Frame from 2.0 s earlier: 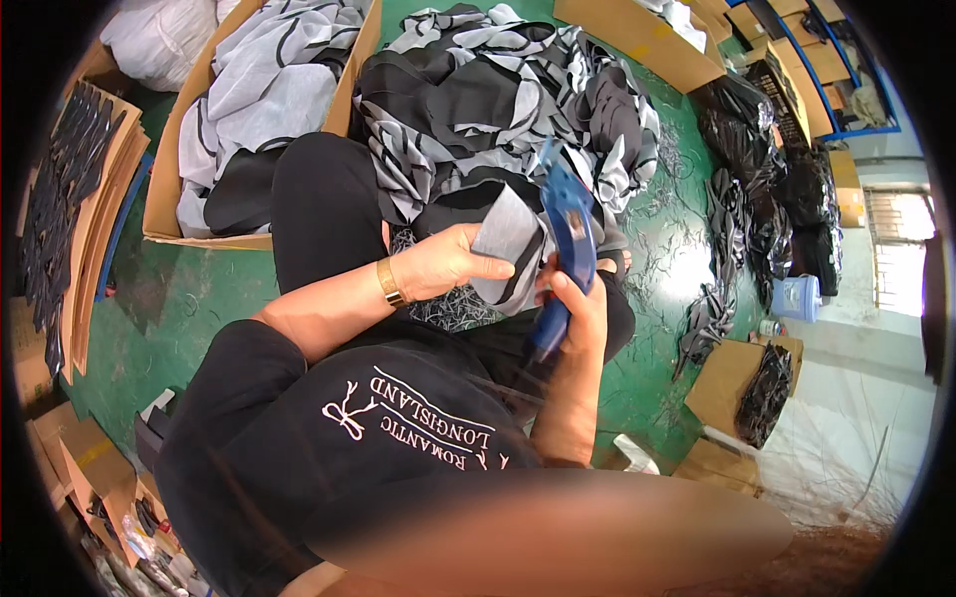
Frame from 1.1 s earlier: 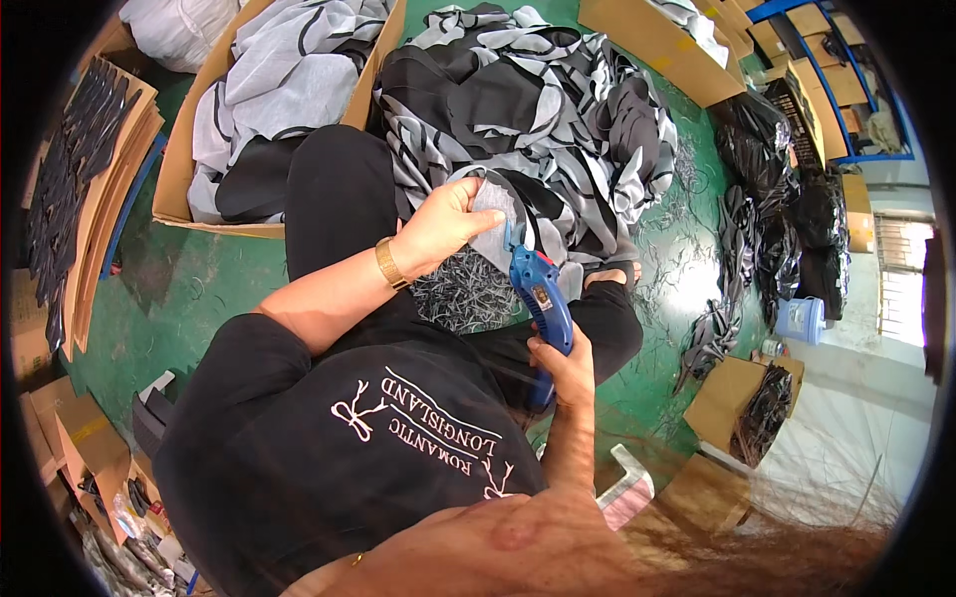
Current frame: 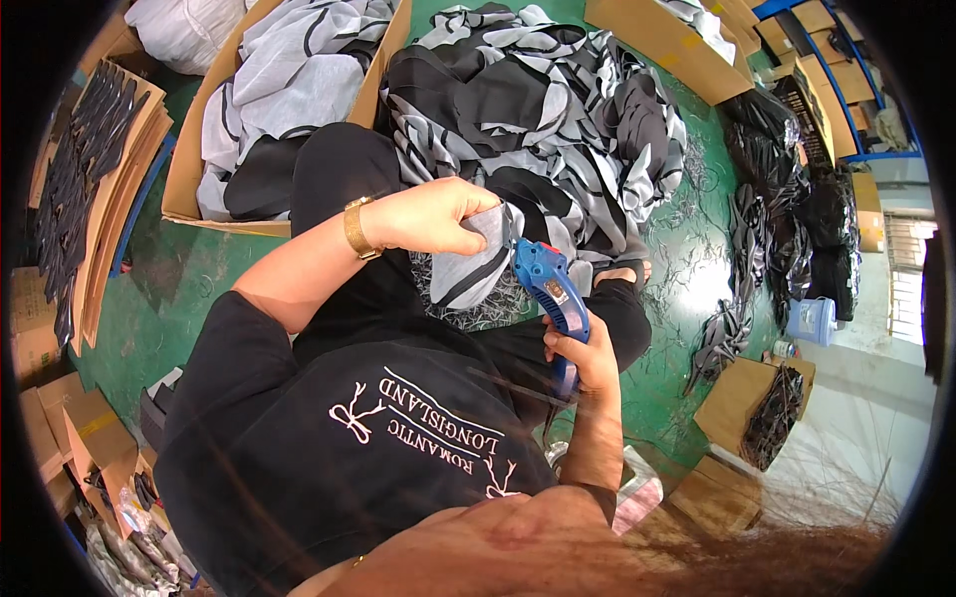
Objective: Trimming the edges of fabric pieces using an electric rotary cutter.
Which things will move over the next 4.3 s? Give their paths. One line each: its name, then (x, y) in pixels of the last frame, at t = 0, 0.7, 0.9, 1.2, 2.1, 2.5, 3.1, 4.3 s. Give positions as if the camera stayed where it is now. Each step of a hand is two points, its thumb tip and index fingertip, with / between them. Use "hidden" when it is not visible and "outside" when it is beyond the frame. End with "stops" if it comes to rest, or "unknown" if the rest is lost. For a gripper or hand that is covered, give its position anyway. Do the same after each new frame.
blue electric fabric cutter: (556, 296) (608, 256) (622, 254) (628, 243) (619, 241) (607, 244) (603, 233) (554, 290)
gray and black fabric piece: (478, 257) (479, 224) (433, 99) (330, 20) hidden hidden hidden hidden
gray and black fabric piece: hidden hidden hidden (428, 155) (422, 154) (509, 195) (507, 299) (486, 181)
left hand: (477, 245)/(481, 239) (468, 201)/(484, 191) (390, 76)/(393, 60) (351, 46)/(349, 36) (441, 154)/(438, 162) (522, 182)/(519, 187) (478, 297)/(497, 296) (508, 192)/(516, 197)
right hand: (550, 340)/(548, 319) (590, 296)/(584, 278) (605, 291)/(599, 273) (612, 278)/(606, 262) (611, 270)/(598, 260) (593, 275)/(590, 261) (576, 266)/(581, 247) (540, 329)/(546, 310)

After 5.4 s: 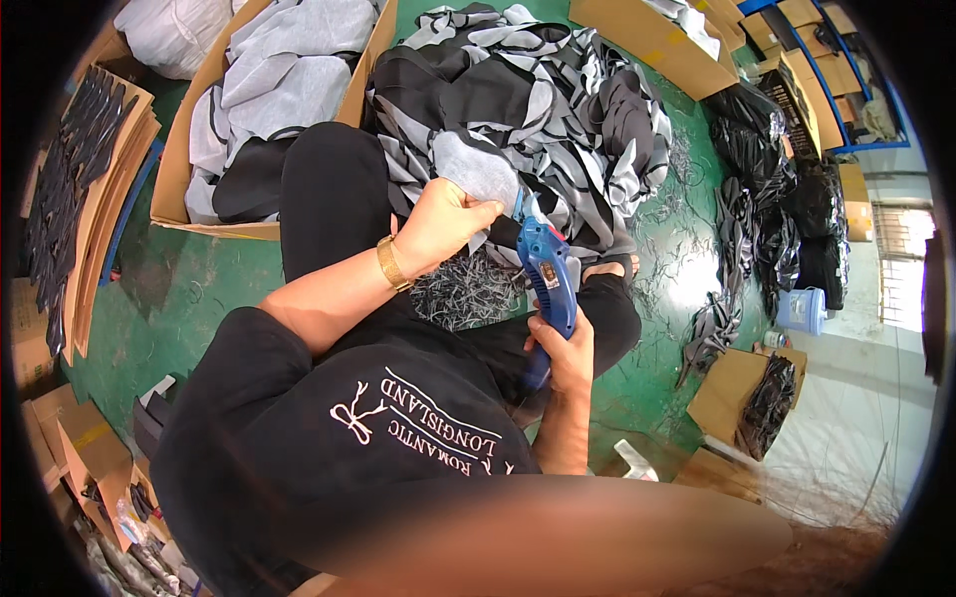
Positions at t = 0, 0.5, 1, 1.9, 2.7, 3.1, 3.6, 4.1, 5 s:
blue electric fabric cutter: (548, 279) (558, 278) (555, 223) (545, 283) (564, 261) (563, 212) (561, 284) (545, 298) (557, 291)
gray and black fabric piece: (478, 176) (490, 186) (504, 218) (496, 185) (501, 211) (511, 247) (493, 222) (483, 240) (497, 224)
left hand: (496, 209)/(501, 205) (493, 225)/(497, 223) (516, 238)/(524, 233) (503, 202)/(511, 192) (503, 231)/(514, 216) (516, 253)/(532, 236) (515, 191)/(532, 181) (516, 201)/(533, 195) (519, 201)/(529, 181)
right hand: (533, 322)/(539, 302) (544, 317)/(546, 298) (525, 266)/(542, 254) (532, 325)/(536, 308) (546, 303)/(547, 286) (529, 254)/(552, 240) (552, 327)/(543, 312) (535, 343)/(528, 322) (551, 339)/(538, 322)

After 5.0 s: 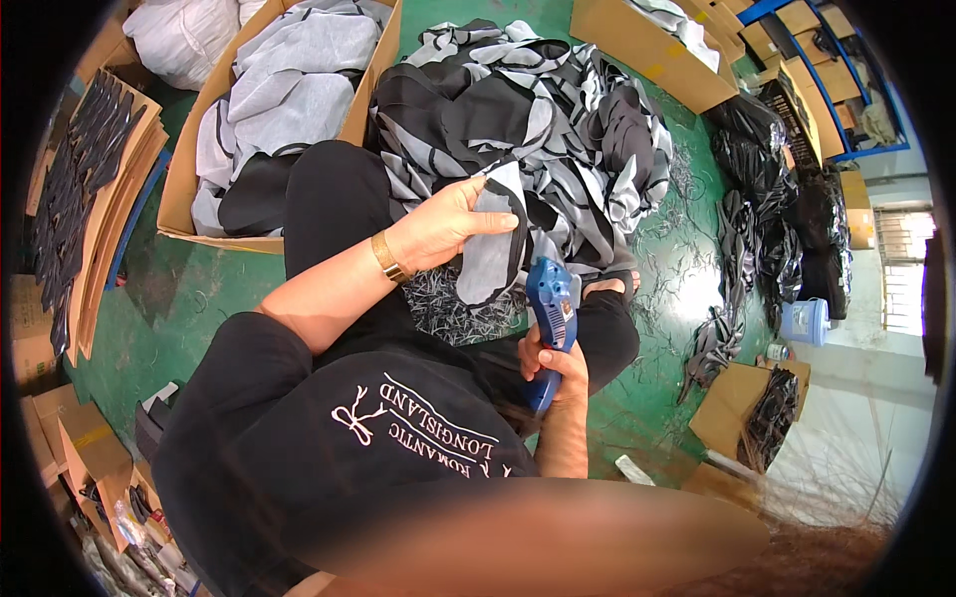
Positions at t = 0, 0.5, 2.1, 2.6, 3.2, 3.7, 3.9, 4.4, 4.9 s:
blue electric fabric cutter: (554, 309) (541, 316) (552, 301) (548, 305) (550, 246) (554, 249) (576, 272) (544, 298) (551, 292)
gray and black fabric piece: (494, 243) (492, 260) (490, 236) (477, 247) (484, 268) (485, 218) (487, 209) (477, 199) (486, 202)
left hand: (515, 220)/(526, 201) (515, 240)/(533, 208) (501, 229)/(505, 216) (467, 257)/(479, 250) (487, 283)/(499, 276) (499, 206)/(515, 211) (503, 206)/(512, 193) (503, 215)/(509, 199) (498, 218)/(511, 202)
right hand: (547, 357)/(535, 339) (538, 362)/(525, 344) (539, 347)/(545, 329) (542, 352)/(541, 333) (525, 292)/(538, 275) (523, 299)/(539, 271) (554, 313)/(562, 294) (528, 341)/(531, 322) (537, 339)/(539, 320)

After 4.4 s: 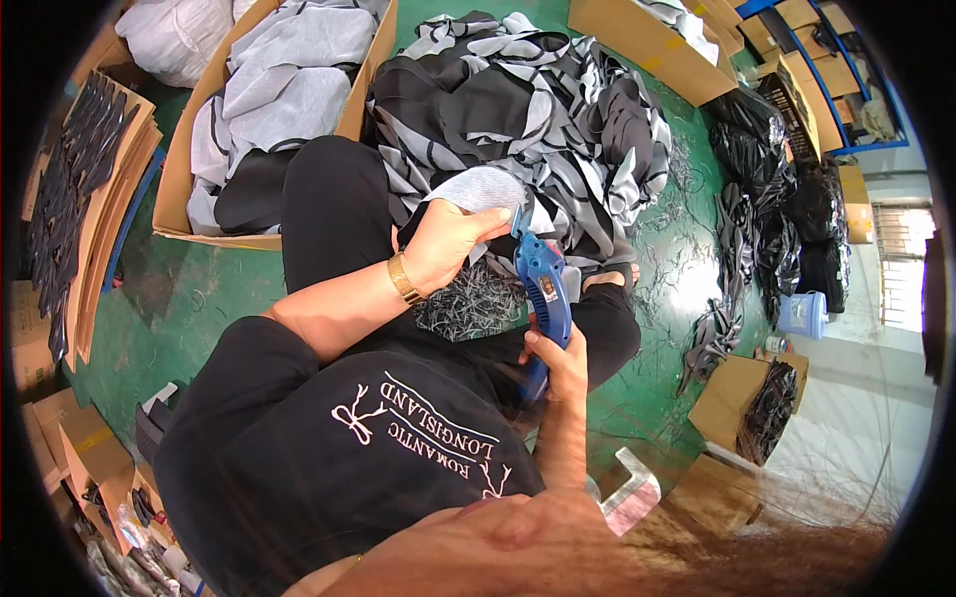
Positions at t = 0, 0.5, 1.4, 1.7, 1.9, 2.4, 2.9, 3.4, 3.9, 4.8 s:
blue electric fabric cutter: (545, 293) (553, 286) (553, 227) (563, 278) (549, 306) (548, 305) (577, 249) (569, 244) (547, 323) (560, 288)
gray and black fabric piece: (478, 194) (487, 197) (485, 248) (493, 242) (489, 217) (489, 217) (505, 242) (499, 259) (505, 238) (502, 237)
left hand: (504, 210)/(510, 193) (500, 213)/(512, 197) (498, 226)/(510, 221) (493, 223)/(505, 213) (499, 222)/(510, 207) (498, 234)/(509, 218) (502, 263)/(518, 244) (508, 235)/(516, 230) (505, 232)/(520, 223) (506, 253)/(521, 235)
right hand: (530, 336)/(533, 317) (540, 334)/(541, 315) (530, 270)/(540, 254) (549, 323)/(552, 303) (538, 350)/(543, 329) (539, 351)/(543, 330) (547, 292)/(555, 276) (547, 288)/(548, 274) (543, 366)/(534, 352) (549, 333)/(541, 317)

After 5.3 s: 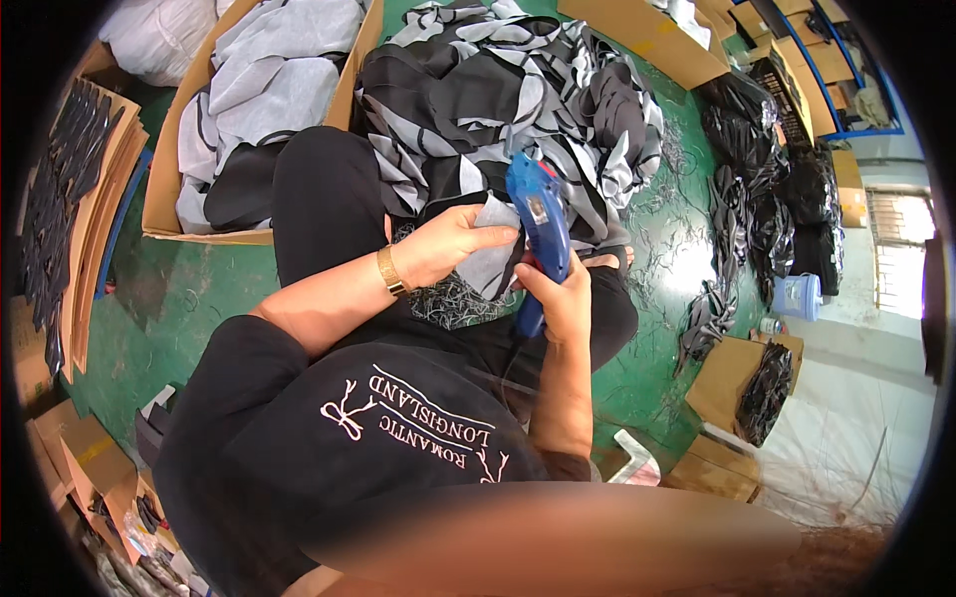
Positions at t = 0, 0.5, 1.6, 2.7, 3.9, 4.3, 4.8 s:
blue electric fabric cutter: (542, 224) (551, 295) (565, 277) (539, 289) (538, 284) (539, 280) (544, 278)
gray and black fabric piece: (490, 251) (496, 239) (484, 222) (484, 207) (485, 213) (482, 224) (464, 245)
left hand: (510, 231)/(523, 226) (499, 214)/(508, 206) (488, 198)/(497, 198) (492, 218)/(500, 202) (491, 194)/(501, 184) (489, 198)/(499, 191) (482, 221)/(494, 210)
right hand: (522, 268)/(533, 248) (542, 335)/(537, 323) (548, 321)/(551, 305) (528, 331)/(536, 316) (529, 328)/(532, 308) (529, 325)/(531, 307) (538, 326)/(537, 307)

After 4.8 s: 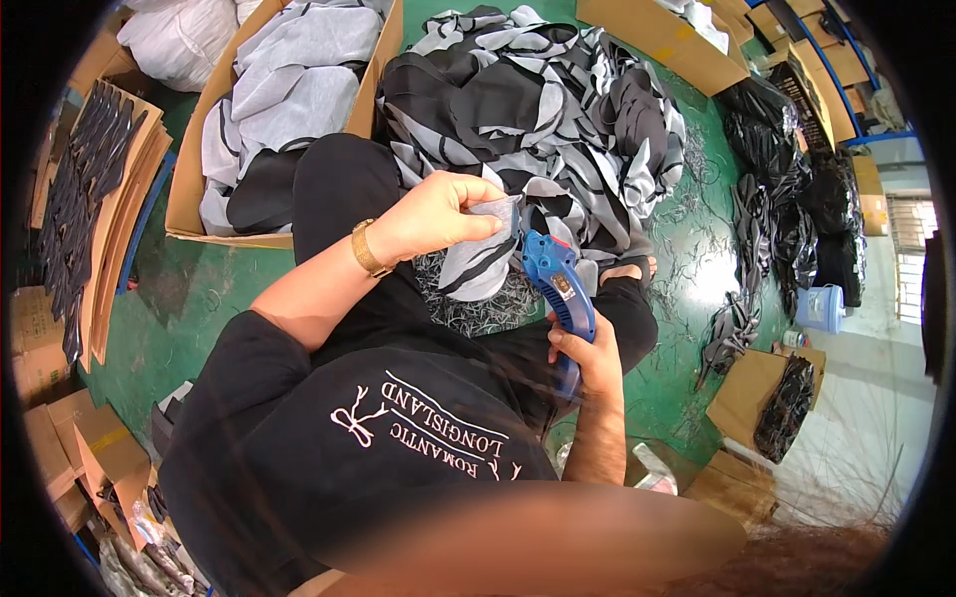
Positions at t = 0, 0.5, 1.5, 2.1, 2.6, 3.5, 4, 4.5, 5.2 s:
blue electric fabric cutter: (562, 288) (582, 253) (636, 236) (635, 239) (585, 239) (558, 235) (557, 242) (560, 296) (559, 297)
gray and black fabric piece: (482, 254) (481, 247) (326, 80) hidden hidden hidden hidden hidden hidden
gray and black fabric piece: hidden hidden (495, 207) (468, 204) (526, 234) (505, 243) (502, 246) (484, 178) (489, 182)
left hand: (498, 229)/(511, 219) (494, 226)/(510, 214) (496, 174)/(497, 167) (475, 233)/(475, 230) (499, 191)/(521, 201) (518, 243)/(525, 220) (519, 240)/(524, 218) (511, 198)/(511, 175) (515, 206)/(516, 181)
right hand: (554, 336)/(554, 317) (568, 301)/(561, 282) (623, 271)/(615, 257) (627, 265)/(614, 256) (565, 275)/(573, 254) (520, 277)/(547, 254) (539, 282)/(557, 265) (544, 336)/(555, 320) (544, 340)/(554, 323)

